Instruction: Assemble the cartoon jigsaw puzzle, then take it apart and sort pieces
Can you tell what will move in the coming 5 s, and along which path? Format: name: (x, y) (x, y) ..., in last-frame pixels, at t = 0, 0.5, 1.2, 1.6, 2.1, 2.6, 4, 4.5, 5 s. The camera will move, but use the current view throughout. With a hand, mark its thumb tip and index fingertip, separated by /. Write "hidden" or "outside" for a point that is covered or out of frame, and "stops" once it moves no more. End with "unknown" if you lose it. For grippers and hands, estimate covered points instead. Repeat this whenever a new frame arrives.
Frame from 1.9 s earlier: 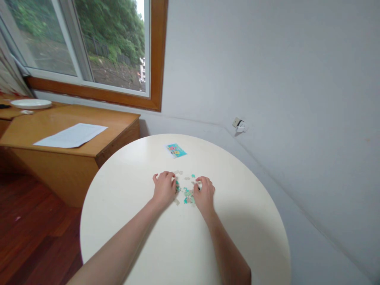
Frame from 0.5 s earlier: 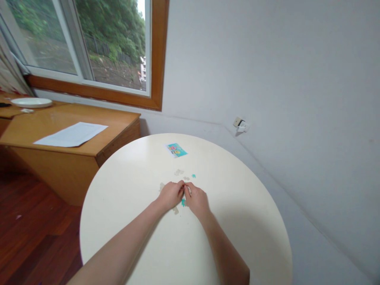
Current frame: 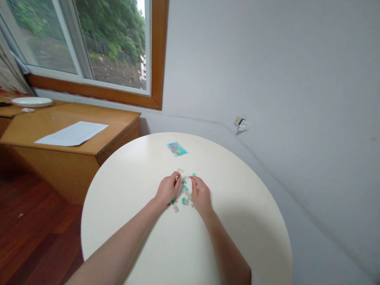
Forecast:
pile of jigsaw pieces: (183, 194) (183, 194) (184, 193) (185, 194) (185, 193) (183, 191) (186, 187) (184, 179) (183, 180)
left hand: (179, 179)/(181, 179) (177, 175)/(177, 178) (175, 175)/(177, 179) (175, 175)/(176, 178) (171, 174)/(172, 177) (177, 174)/(180, 177) (169, 168)/(172, 171) (184, 175)/(184, 169) unknown
right hand: (193, 181)/(187, 178) (185, 195)/(186, 178) (191, 185)/(190, 188) (203, 178)/(204, 189) (196, 187)/(197, 182) (184, 192)/(188, 184) (188, 206)/(197, 180) (180, 187)/(182, 173) (181, 177)/(181, 176)

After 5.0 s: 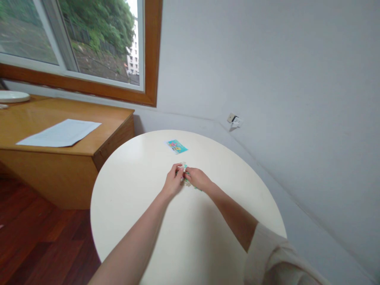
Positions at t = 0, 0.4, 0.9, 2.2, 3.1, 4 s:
pile of jigsaw pieces: (186, 177) (189, 180) (184, 174) (186, 184) stops
right hand: (185, 174)/(184, 173) (194, 179)/(193, 172) (179, 175)/(182, 161) (180, 173)/(181, 172) (199, 168)/(198, 166) (199, 168)/(198, 169)

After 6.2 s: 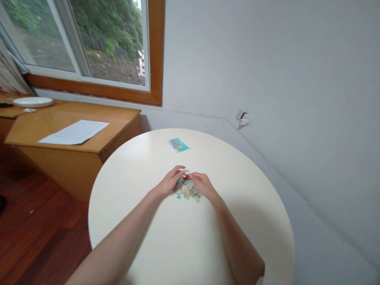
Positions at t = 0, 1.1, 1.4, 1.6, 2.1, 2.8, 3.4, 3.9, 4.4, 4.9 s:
pile of jigsaw pieces: (189, 189) (191, 197) stops
left hand: (184, 171)/(186, 169) (183, 189)/(183, 186) (183, 190)/(183, 188) (184, 186)/(183, 186) (181, 174)/(182, 177) (181, 172)/(181, 175) (182, 173)/(182, 172) (177, 175)/(180, 175) (183, 183)/(186, 182) (182, 183)/(185, 182)
right hand: (188, 176)/(184, 178) (192, 187)/(193, 185) (192, 187)/(194, 187) (193, 184)/(195, 184) (199, 173)/(201, 174) (199, 173)/(201, 171) (198, 173)/(199, 173) (197, 177)/(196, 178) stops

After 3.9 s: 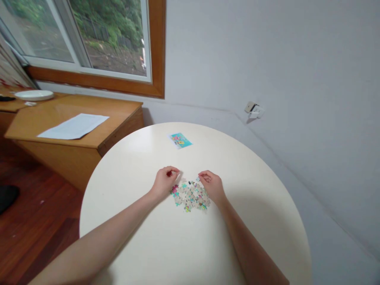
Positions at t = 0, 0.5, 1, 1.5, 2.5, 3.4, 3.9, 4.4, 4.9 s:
turquoise jigsaw piece: (179, 173) (179, 171) (179, 170) (179, 168) (178, 171) (178, 173) (169, 166) stops
left hand: (177, 174)/(181, 173) (183, 183)/(187, 181) (183, 183)/(187, 181) (178, 168)/(179, 171) (175, 170)/(178, 172) (175, 174)/(181, 173) (170, 167)/(170, 168) stops
right hand: (199, 177)/(198, 177) (199, 177)/(197, 177) (198, 178)/(196, 179) (196, 181)/(192, 181) (193, 182)/(189, 184) (188, 191)/(184, 188) (178, 206)/(173, 197) (182, 191)/(178, 191) (182, 191)/(178, 190)

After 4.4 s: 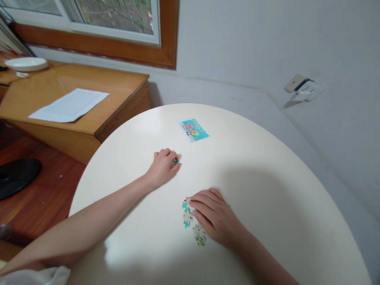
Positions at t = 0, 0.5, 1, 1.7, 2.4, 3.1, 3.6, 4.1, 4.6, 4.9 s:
teal and green jigsaw piece: hidden hidden (217, 185) (226, 175) (226, 173) (232, 173) stops
black and white jigsaw piece: (205, 192) (205, 192) (205, 192) (205, 192) (205, 192) (205, 192) (209, 180) (209, 180) (220, 173) (221, 173)
left hand: (179, 164)/(178, 162) (179, 164)/(180, 163) (179, 164)/(181, 164) (178, 164)/(180, 163) (175, 163)/(180, 163) (176, 166)/(183, 170) (182, 172)/(189, 178) (181, 171)/(188, 176) (181, 172)/(188, 176) (193, 190)/(198, 192)
right hand: (194, 208)/(187, 207) (193, 204)/(188, 201) (217, 185)/(214, 188) (233, 177)/(227, 167) (231, 183)/(220, 176) (214, 199)/(203, 195) (217, 188)/(207, 181) (214, 190)/(204, 185) (221, 183)/(213, 176) (222, 182)/(214, 175)

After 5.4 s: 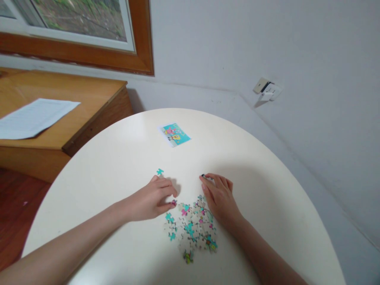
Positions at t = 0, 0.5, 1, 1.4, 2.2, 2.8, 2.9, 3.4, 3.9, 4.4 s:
pink jigsaw piece: (174, 203) (169, 189) (179, 183) (180, 183) (192, 182) (201, 182) (202, 182) (202, 182) hidden hidden
left hand: (175, 204)/(175, 202) (169, 185)/(170, 191) (168, 201)/(183, 195) (168, 202)/(182, 197) (169, 201)/(183, 199) (172, 207)/(189, 201) (173, 213)/(192, 211) (175, 219)/(191, 222) (176, 218)/(192, 220) (176, 213)/(193, 217)
right hand: (205, 185)/(198, 178) (205, 185)/(198, 178) (205, 185)/(198, 178) (203, 188)/(195, 179) (198, 194)/(188, 180) (208, 191)/(195, 184) (208, 191)/(195, 183) (207, 192)/(194, 185) (204, 190)/(192, 185) (201, 192)/(189, 182)

